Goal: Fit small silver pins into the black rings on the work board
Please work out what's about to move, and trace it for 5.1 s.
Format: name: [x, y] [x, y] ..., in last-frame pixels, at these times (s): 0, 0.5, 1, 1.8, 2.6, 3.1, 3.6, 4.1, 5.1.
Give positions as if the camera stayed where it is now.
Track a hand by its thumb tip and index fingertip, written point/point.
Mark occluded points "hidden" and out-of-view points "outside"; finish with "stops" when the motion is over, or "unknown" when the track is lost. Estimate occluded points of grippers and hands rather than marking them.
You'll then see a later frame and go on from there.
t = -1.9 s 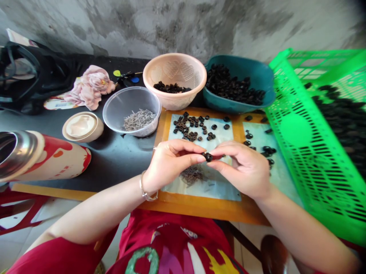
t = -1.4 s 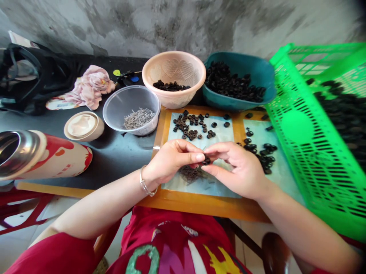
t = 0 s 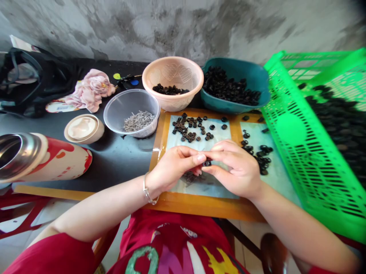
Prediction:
small black ring: hidden hidden hidden hidden [196, 144] [194, 148] [199, 150] [203, 147] [204, 151]
left hand: [209, 158]/[206, 161] [217, 176]/[213, 155] [194, 142]/[193, 135] [185, 147]/[187, 141] [197, 148]/[197, 145] [198, 151]/[197, 149] [204, 157]/[198, 150] [205, 151]/[201, 145] [206, 154]/[204, 149]

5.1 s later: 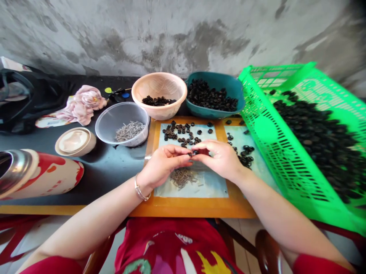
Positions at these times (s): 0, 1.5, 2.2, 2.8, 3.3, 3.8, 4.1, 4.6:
black round plastic piece: [195, 152] [192, 154] [191, 156] [191, 160] [191, 165] [192, 164] [193, 160] [193, 161]
left hand: [191, 157]/[191, 153] [190, 158]/[189, 151] [190, 157]/[189, 154] [193, 158]/[188, 162] [193, 159]/[188, 165] [195, 158]/[190, 166] [198, 174]/[196, 150] [198, 172]/[195, 155]
right hand: [193, 156]/[191, 150] [191, 159]/[192, 150] [191, 159]/[190, 153] [190, 164]/[185, 154] [188, 170]/[182, 160] [188, 169]/[186, 161] [191, 165]/[189, 159] [191, 166]/[189, 163]

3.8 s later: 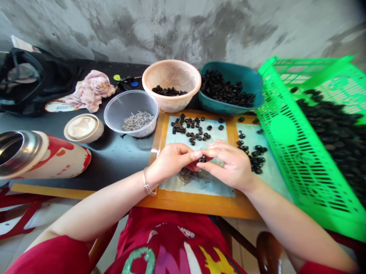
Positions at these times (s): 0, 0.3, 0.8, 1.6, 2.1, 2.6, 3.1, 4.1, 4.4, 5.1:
black round plastic piece: [202, 159] [205, 156] [204, 157] [205, 158] [207, 158] [217, 150] hidden hidden hidden hidden
left hand: [207, 154]/[200, 162] [210, 171]/[207, 145] [209, 168]/[206, 151] [208, 167]/[207, 151] [205, 157]/[206, 154] [196, 143]/[195, 139] [192, 148]/[196, 142] [194, 150]/[198, 146] [196, 151]/[198, 149] [197, 149]/[198, 143]
right hand: [198, 164]/[197, 156] [202, 160]/[200, 154] [201, 162]/[200, 158] [202, 162]/[200, 161] [204, 164]/[200, 150] [212, 153]/[209, 147] [303, 115]/[265, 114] [202, 148]/[200, 148] [202, 149]/[203, 144] [239, 146]/[232, 142]

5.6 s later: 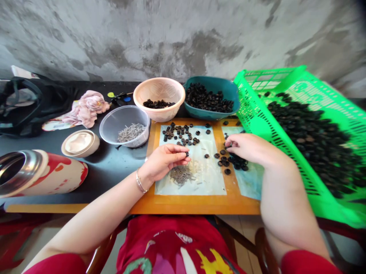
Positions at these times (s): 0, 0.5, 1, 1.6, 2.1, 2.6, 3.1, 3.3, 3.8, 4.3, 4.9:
black round plastic piece: [228, 146] [228, 145] [213, 142] [193, 147] [193, 151] [194, 149] [190, 152] [192, 154] [192, 157] stops
right hand: [229, 148]/[227, 149] [227, 147]/[225, 147] [212, 148]/[211, 143] [192, 153]/[189, 145] [190, 157]/[191, 149] [190, 154]/[190, 148] [189, 157]/[189, 148] [192, 159]/[190, 151] [193, 161]/[189, 155] stops

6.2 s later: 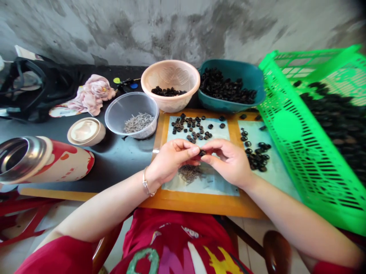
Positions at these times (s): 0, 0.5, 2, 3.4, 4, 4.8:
black round plastic piece: [202, 153] [200, 157] [205, 155] [205, 157] [209, 161] [286, 120]
left hand: [203, 149]/[198, 152] [204, 152]/[200, 154] [203, 151]/[205, 156] [209, 164]/[210, 152] [208, 161]/[210, 155] [192, 137]/[191, 133]
right hand: [201, 157]/[201, 148] [202, 160]/[198, 149] [205, 161]/[200, 146] [204, 159]/[199, 157] [209, 166]/[201, 151] [300, 126]/[274, 113]

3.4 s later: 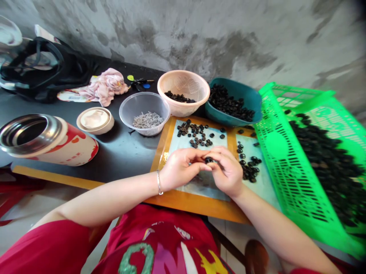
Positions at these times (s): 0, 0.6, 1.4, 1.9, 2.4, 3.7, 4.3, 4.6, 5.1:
black round plastic piece: [209, 160] [214, 163] [279, 138] hidden hidden hidden hidden hidden hidden
small black ring: hidden hidden hidden hidden [194, 147] [201, 154] hidden hidden hidden
left hand: [211, 167]/[213, 157] [214, 163]/[214, 158] [198, 141]/[197, 138] [193, 148]/[196, 146] [194, 149]/[199, 146] [203, 158]/[201, 154] [204, 158]/[200, 154] [206, 159]/[200, 152] [208, 159]/[201, 151]
right hand: [208, 162]/[203, 159] [213, 167]/[209, 154] [289, 145]/[271, 132] [224, 149]/[218, 148] [198, 162]/[197, 163] [204, 150]/[205, 152] [203, 154]/[204, 156] [204, 155]/[204, 155] [206, 154]/[207, 153]

